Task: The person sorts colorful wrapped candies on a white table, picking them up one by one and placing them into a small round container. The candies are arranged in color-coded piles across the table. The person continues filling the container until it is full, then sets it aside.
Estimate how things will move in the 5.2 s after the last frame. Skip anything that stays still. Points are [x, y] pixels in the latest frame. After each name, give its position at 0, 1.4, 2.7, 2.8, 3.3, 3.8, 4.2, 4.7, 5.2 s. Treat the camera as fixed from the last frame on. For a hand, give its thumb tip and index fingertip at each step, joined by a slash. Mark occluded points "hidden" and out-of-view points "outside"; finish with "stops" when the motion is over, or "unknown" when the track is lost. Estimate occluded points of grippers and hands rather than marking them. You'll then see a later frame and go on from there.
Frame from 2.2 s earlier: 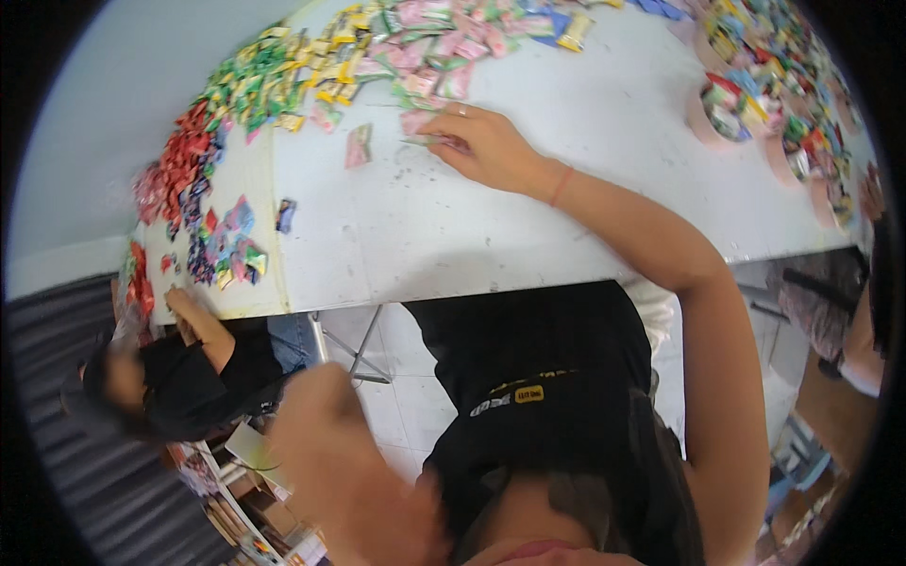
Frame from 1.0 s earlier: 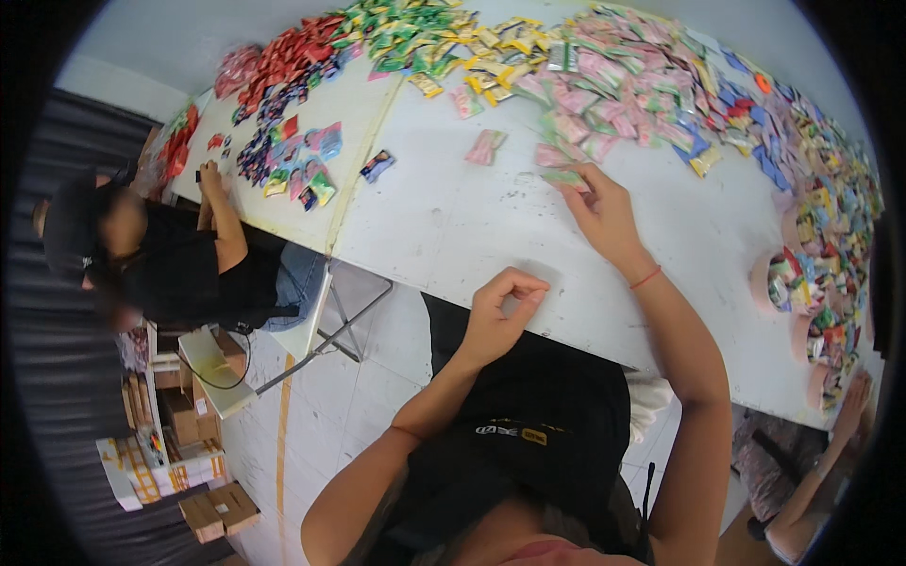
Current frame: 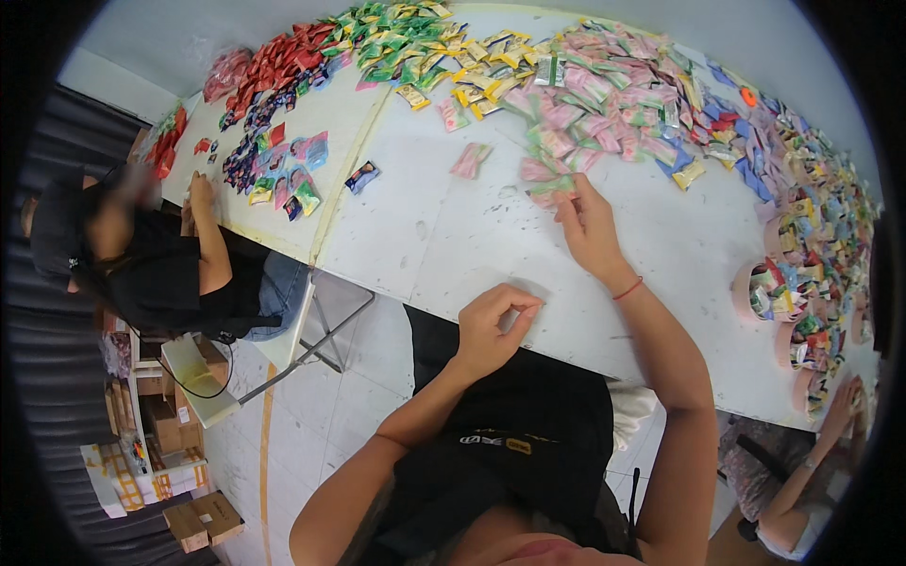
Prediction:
round pink candy container: hidden hidden [495, 184] [510, 193] [516, 212] stops
pink and green wrapped candy: [552, 188] [551, 192] [540, 194] [531, 196] [527, 212] [532, 206] [530, 209] hidden hidden
yellow wrapped candy: hidden hidden hidden hidden hidden hidden [483, 62] [529, 212] [532, 215]
left hand: [532, 307]/[533, 303] [468, 257]/[460, 229] [514, 202]/[474, 142] [514, 196]/[491, 145] [528, 226]/[522, 180] [537, 217]/[524, 179] [534, 215]/[524, 182] [519, 218]/[520, 172] [538, 222]/[535, 182]
right hand: [556, 198]/[557, 182] [550, 195]/[563, 207] [546, 200]/[534, 181] [541, 202]/[526, 184] [536, 220]/[537, 207] [507, 109]/[505, 96] [486, 70]/[481, 54] [530, 221]/[526, 200] [546, 219]/[549, 182]

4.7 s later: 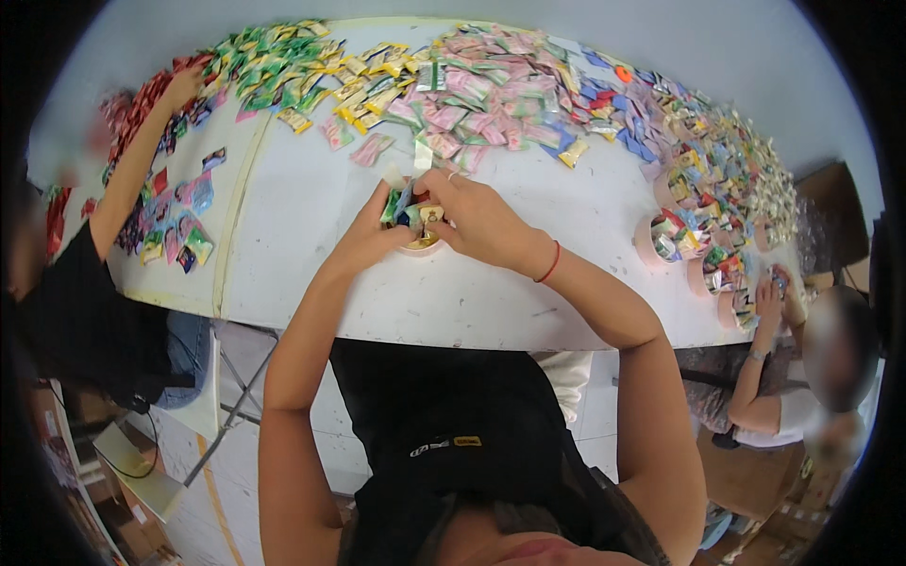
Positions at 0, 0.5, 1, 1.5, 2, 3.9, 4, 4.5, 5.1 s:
round pink candy container: [416, 224] [421, 220] [423, 225] [427, 224] [433, 223] [436, 231] [438, 234] [582, 306] [700, 317]
yellow wrapped candy: [429, 216] [431, 219] [427, 209] [431, 211] [427, 219] [426, 219] [428, 228] [583, 302] hidden
red wrapped candy: [600, 103] [600, 103] [572, 100] [438, 238] [446, 210] [446, 213] [465, 215] [614, 304] hidden
white and green candy packet: hidden hidden hidden hidden [561, 82] [439, 242] [445, 246] [583, 322] hidden
left hand: [418, 225]/[410, 180] [438, 224]/[429, 186] [437, 223]/[423, 188] [436, 221]/[431, 183] [449, 234]/[436, 189] [437, 228]/[434, 193] [447, 251]/[444, 201] [549, 324]/[541, 242] [375, 327]/[376, 315]
right hand: [430, 224]/[425, 204] [446, 220]/[445, 183] [573, 109]/[568, 97] [455, 233]/[439, 228] [551, 100]/[555, 84] [445, 255]/[445, 234] [441, 257]/[447, 235] [571, 340]/[601, 313] [636, 257]/[656, 242]

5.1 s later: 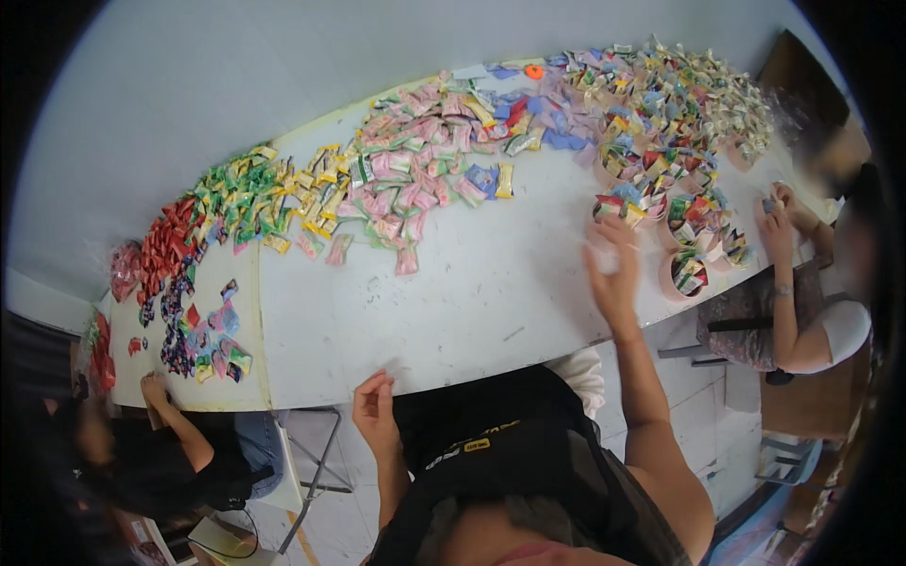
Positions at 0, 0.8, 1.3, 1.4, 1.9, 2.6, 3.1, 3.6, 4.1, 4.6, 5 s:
pale lilac candy packet: hidden [546, 104] [523, 167] [520, 171] [436, 313] [440, 322] [447, 327] [443, 329] [448, 324] [442, 332] [439, 326]
left hand: [385, 387]/[382, 378] [376, 391]/[376, 384] [395, 369]/[397, 362] [399, 372]/[400, 365] [436, 318]/[434, 317] [435, 330]/[439, 338] [441, 333]/[445, 343] [441, 334]/[443, 342] [439, 336]/[446, 339] [445, 338]/[448, 342] [442, 335]/[444, 336]
right hand: [586, 250]/[597, 228] [542, 110]/[554, 117] [525, 175]/[530, 155] [517, 186]/[518, 170] [446, 322]/[434, 310] [442, 309]/[448, 321] [442, 317]/[454, 327] [441, 307]/[448, 326] [444, 314]/[451, 324] [444, 321]/[448, 329] [440, 324]/[440, 328]

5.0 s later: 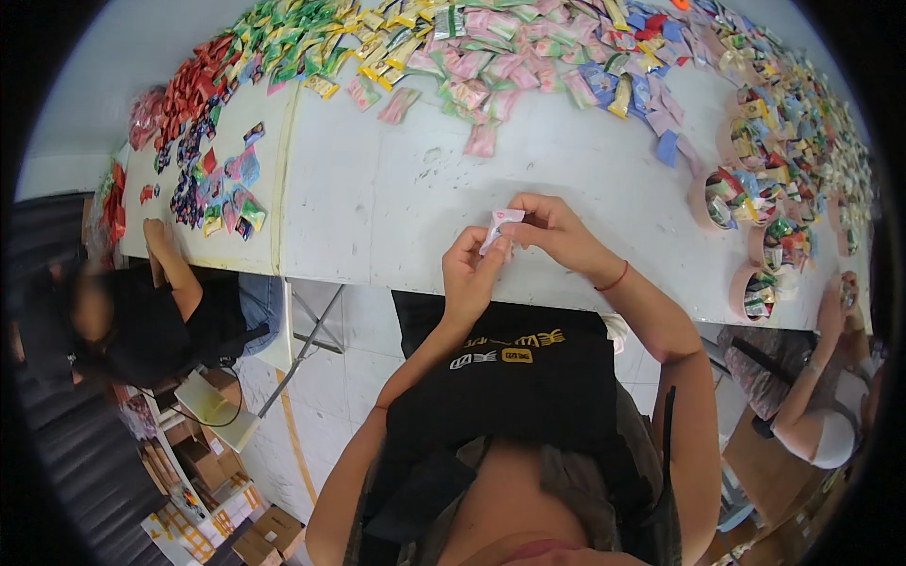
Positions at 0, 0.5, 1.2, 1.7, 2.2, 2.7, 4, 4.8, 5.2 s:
round pink candy container: hidden hidden hidden hidden [326, 202] [440, 150] [447, 154] [456, 153] [455, 158]
pale lilac candy packet: [501, 229] [546, 166] [554, 159] [558, 168] [554, 167] [482, 155] [462, 161] hidden hidden
yellow wrapped candy: hidden hidden hidden hidden hidden hidden [637, 67] [466, 152] [461, 145]
left hand: [501, 240]/[502, 241] [504, 247]/[503, 237] [509, 248]/[509, 241] [424, 263]/[423, 255] [316, 244]/[289, 212] [460, 177]/[409, 107] [459, 160]/[440, 132] [471, 164]/[457, 124] [464, 160]/[453, 122]
right hand: [506, 229]/[502, 233] [550, 162]/[538, 165] [551, 163]/[552, 168] [560, 160]/[549, 157] [553, 162]/[546, 162] [486, 182]/[478, 169] [641, 94]/[638, 90] [628, 61]/[615, 34] [502, 167]/[471, 153]

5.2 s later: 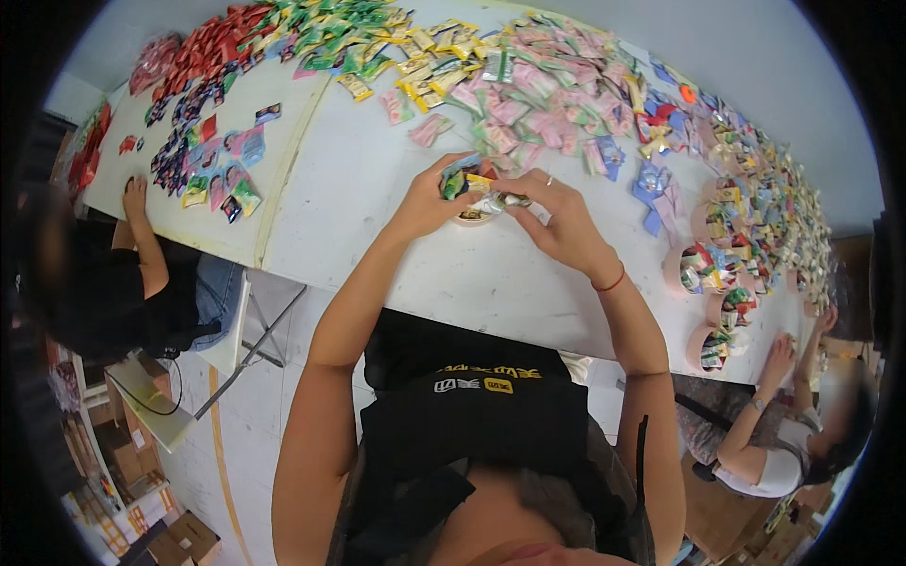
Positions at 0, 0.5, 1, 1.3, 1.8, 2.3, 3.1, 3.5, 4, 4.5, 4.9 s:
round pink candy container: [470, 192] [479, 190] [483, 192] [484, 191] [486, 192] [485, 192] [503, 271] [527, 283] [531, 288] stops
yellow wrapped candy: [478, 181] [485, 181] [489, 177] [492, 177] [496, 177] [495, 179] [511, 266] [531, 282] [533, 286] [520, 301] [528, 292]
white and green candy packet: [504, 201] [492, 200] [494, 193] [496, 192] [502, 195] [501, 196] [514, 286] [534, 303] [529, 311] [526, 319] [535, 313]
pink and green wrapped candy: hidden hidden [567, 139] [488, 209] [484, 206] [483, 202] [490, 292] [505, 300] [508, 300] stops
yellow wrapped candy: hidden hidden hidden hidden [454, 80] [502, 78] [596, 194] [597, 184] stops
left hand: [479, 196]/[475, 158] [490, 220]/[480, 163] [490, 205]/[480, 166] [485, 201]/[481, 161] [492, 209]/[490, 161] [489, 211]/[485, 162] [488, 310]/[511, 238] [510, 319]/[500, 236] [508, 326]/[526, 299] [502, 319]/[518, 301] [516, 319]/[531, 271]
right hand: [523, 211]/[503, 191] [511, 198]/[492, 176] [575, 154]/[571, 147] [501, 216]/[494, 209] [465, 79]/[451, 68] [488, 81]/[495, 71] [559, 271]/[600, 211] [513, 325]/[567, 252] [523, 324]/[533, 304] [530, 329]/[536, 314] [527, 324]/[549, 297]

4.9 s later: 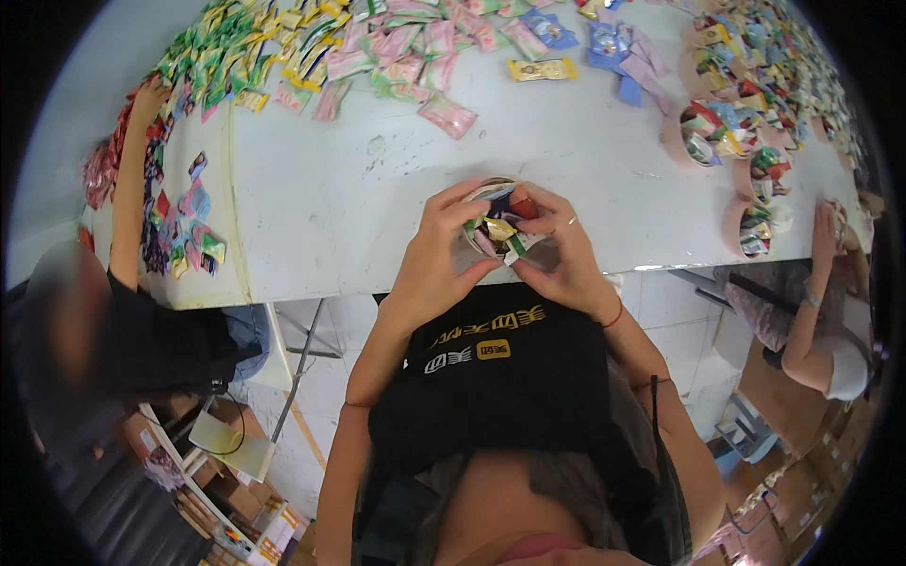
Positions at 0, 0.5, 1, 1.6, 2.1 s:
round pink candy container: [749, 228] [749, 228] [770, 211] [798, 189] [810, 190]
round pink candy container: [500, 222] [693, 234] [734, 196] [778, 177] [788, 163]
round pink candy container: [698, 133] [698, 133] [697, 127] [747, 130] [751, 126]
round pink candy container: [762, 173] [762, 173] [762, 173] [795, 149] hidden
yellow wrapped candy: [498, 228] [694, 234] [730, 190] [774, 170] hidden
left hand: [496, 263]/[487, 207] [498, 234]/[495, 200] [682, 170]/[693, 65] [748, 165]/[748, 80] [670, 240]/[695, 169]
right hand: [515, 261]/[524, 226] [659, 255]/[714, 252] [698, 206]/[775, 214] [754, 188]/[806, 195] [788, 175]/[829, 207]

